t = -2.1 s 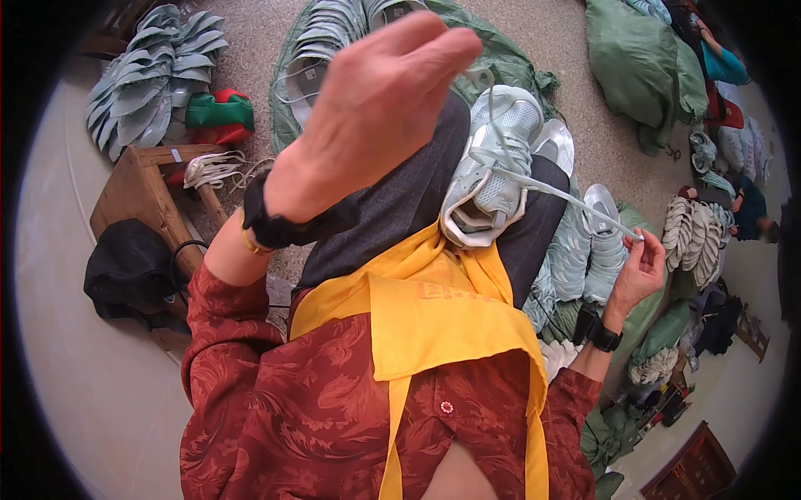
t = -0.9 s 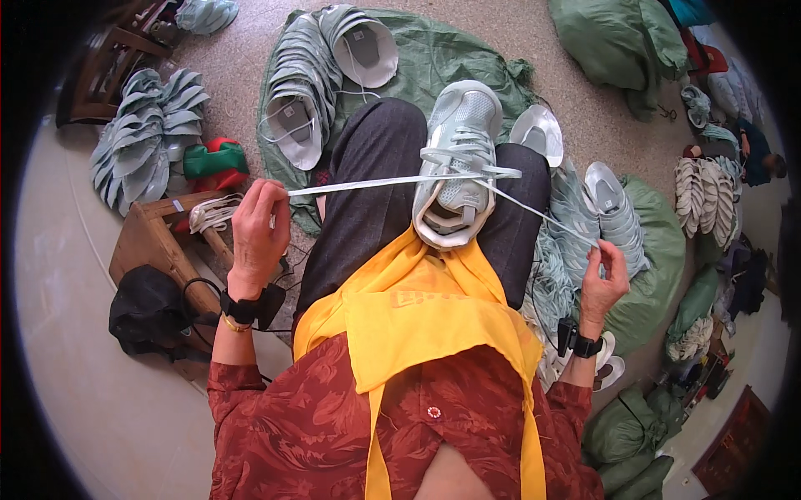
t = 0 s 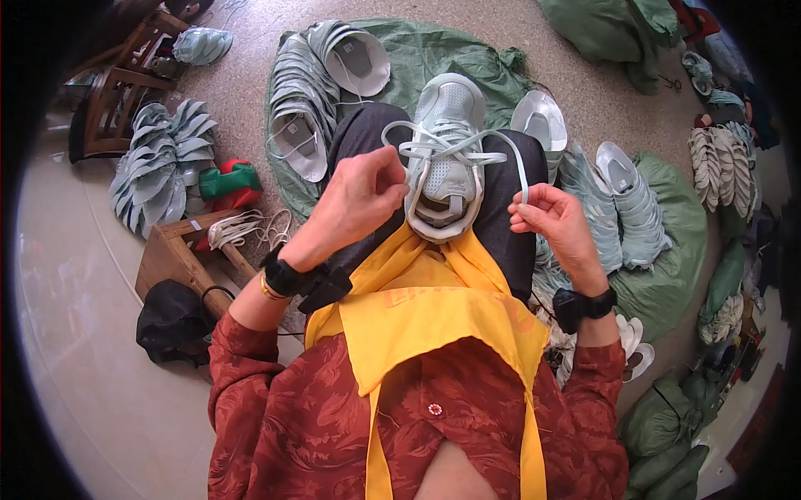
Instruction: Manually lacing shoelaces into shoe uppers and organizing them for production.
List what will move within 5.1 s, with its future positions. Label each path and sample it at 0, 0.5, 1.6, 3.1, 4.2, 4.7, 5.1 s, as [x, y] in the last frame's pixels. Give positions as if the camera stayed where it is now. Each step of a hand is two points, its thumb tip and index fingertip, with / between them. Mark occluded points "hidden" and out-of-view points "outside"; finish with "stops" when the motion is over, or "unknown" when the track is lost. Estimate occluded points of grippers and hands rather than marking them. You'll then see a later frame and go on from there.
left hand: [398, 185]/[392, 181] [409, 160]/[404, 161] [414, 166]/[404, 165] [422, 179]/[409, 168] [416, 177]/[413, 164] stops
right hand: [525, 201]/[519, 198] [508, 185]/[506, 180] [498, 175]/[502, 172] [503, 188]/[516, 184] [487, 176]/[486, 173] [437, 179]/[440, 168] [440, 181]/[448, 179]

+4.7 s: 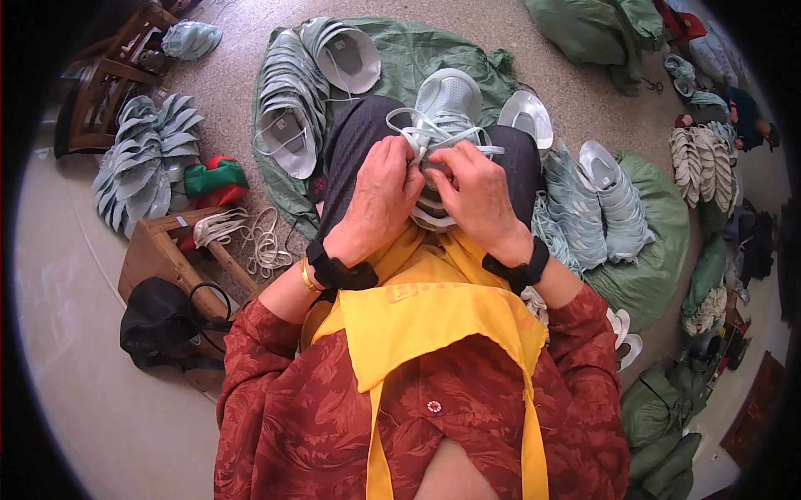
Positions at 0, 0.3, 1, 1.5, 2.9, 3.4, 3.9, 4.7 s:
pale blue flat shoelace: [443, 135] [441, 133] [448, 140] [451, 145] stops
left hand: [414, 169]/[408, 158] [413, 166]/[409, 157] [423, 156]/[406, 156] [416, 142]/[402, 146] [391, 159]/[381, 155] [396, 179]/[394, 169] [416, 153]/[408, 149] [430, 228]/[423, 210]
right hand: [435, 171]/[439, 160] [438, 173]/[446, 171] [495, 137]/[494, 137] [497, 176]/[505, 172] [492, 192]/[499, 182] [473, 196]/[490, 185] [472, 192]/[490, 184] [480, 177]/[493, 171]

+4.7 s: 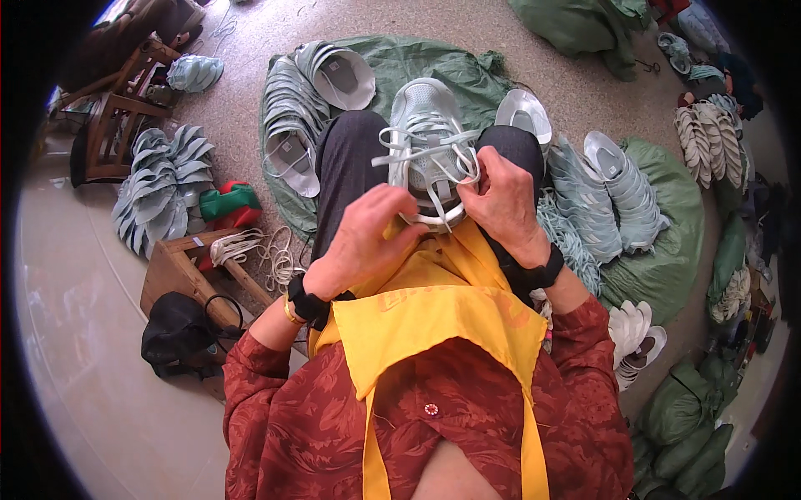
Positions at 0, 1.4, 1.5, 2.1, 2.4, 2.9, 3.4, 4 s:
stack of pale blue shoe uppers: [428, 154] [442, 154] [441, 151] [420, 84] [473, 73] [530, 104] [516, 115] [507, 114]
pale blue flat shoelace: [429, 150] [433, 136] [433, 136] [368, 53] [413, 42] hidden hidden hidden
left hand: [421, 229]/[411, 212] [413, 222]/[428, 194] [415, 221]/[428, 198] [381, 133]/[362, 90] [436, 119]/[420, 97] [323, 109]/[321, 108] [309, 120]/[304, 120] [321, 80]/[296, 71]
right hand: [468, 176]/[481, 168] [484, 197]/[484, 179] [484, 198]/[482, 184] [467, 136]/[459, 93] [466, 101]/[468, 77] [525, 129]/[519, 118] [512, 148]/[510, 148] [503, 146]/[504, 134]

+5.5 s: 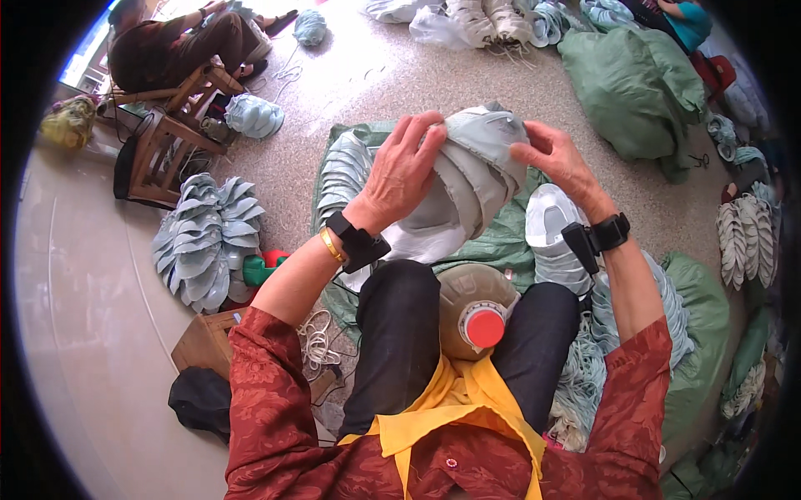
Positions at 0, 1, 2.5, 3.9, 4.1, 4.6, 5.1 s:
stack of pale blue shoe uppers: [457, 181] [508, 198] [500, 325] [489, 325] stops
left hand: [425, 163]/[445, 131] [507, 198]/[490, 149] [447, 352]/[439, 340] [474, 334]/[460, 314] [474, 331]/[461, 311] [471, 337]/[466, 315] [464, 338]/[466, 320]
right hand: [510, 149]/[507, 133] [575, 205]/[555, 185] [485, 376]/[483, 372] [502, 358]/[529, 311] [500, 355]/[528, 308] [494, 359]/[525, 317] [487, 365]/[520, 328]

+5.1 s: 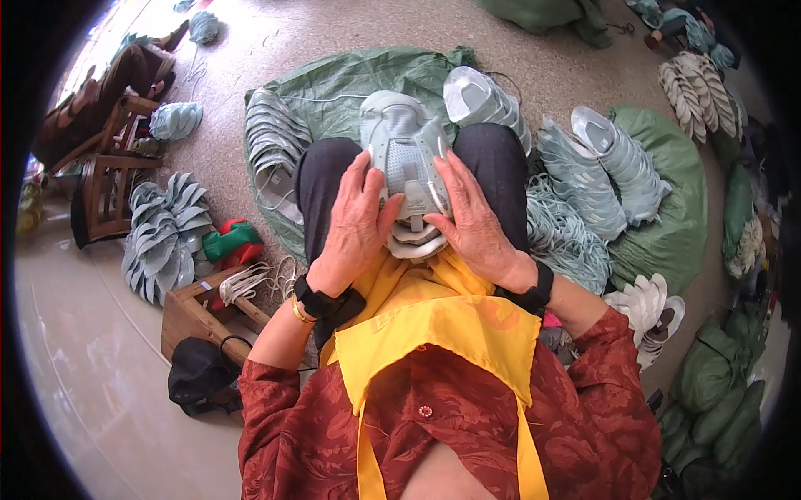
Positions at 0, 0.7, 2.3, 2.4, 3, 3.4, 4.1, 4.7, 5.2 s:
pale blue flat shoelace: hidden hidden [568, 198] [574, 196] [619, 155] [436, 180] [491, 163] [470, 190] [424, 191]
left hand: [389, 194]/[380, 171] [377, 189]/[367, 172] [373, 187]/[362, 176] [374, 187]/[363, 175] [374, 185]/[361, 171] [430, 170]/[433, 147] [379, 159]/[368, 184] [401, 193]/[391, 207] [411, 196]/[397, 194]
right hand: [428, 217]/[438, 160] [534, 295]/[536, 286] [576, 180]/[570, 186] [583, 175]/[576, 180] [637, 130]/[616, 112] [447, 189]/[433, 176] [614, 170]/[610, 169] [603, 165]/[604, 160] [438, 197]/[435, 182]

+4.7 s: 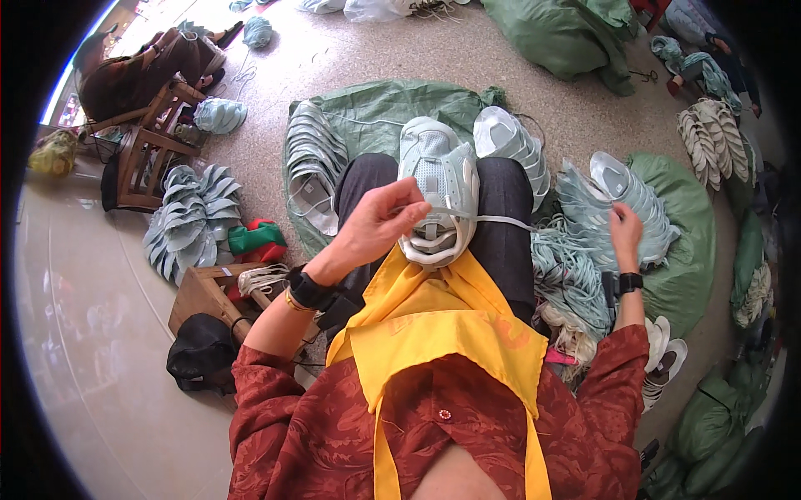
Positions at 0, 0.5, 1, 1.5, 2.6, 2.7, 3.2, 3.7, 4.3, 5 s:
pale blue flat shoelace: [488, 219] [448, 209] [453, 204] [458, 215] [456, 190] [452, 183] [443, 175] [433, 173] [431, 174] [424, 172]
left hand: [428, 207]/[418, 219] [436, 212]/[424, 209] [419, 206]/[406, 194] [420, 215]/[408, 201] [428, 175]/[416, 168] [428, 175]/[416, 167] [428, 174]/[416, 166] [427, 175]/[415, 168] [421, 177]/[412, 170] [412, 173]/[412, 170]
right hand: [613, 208]/[615, 203] [459, 216]/[459, 203] [458, 210]/[468, 191] [461, 223]/[469, 204] [460, 188]/[466, 187] [458, 185]/[464, 183] [453, 178]/[457, 174] [444, 174]/[446, 171] [438, 175]/[445, 172] [433, 174]/[438, 170]

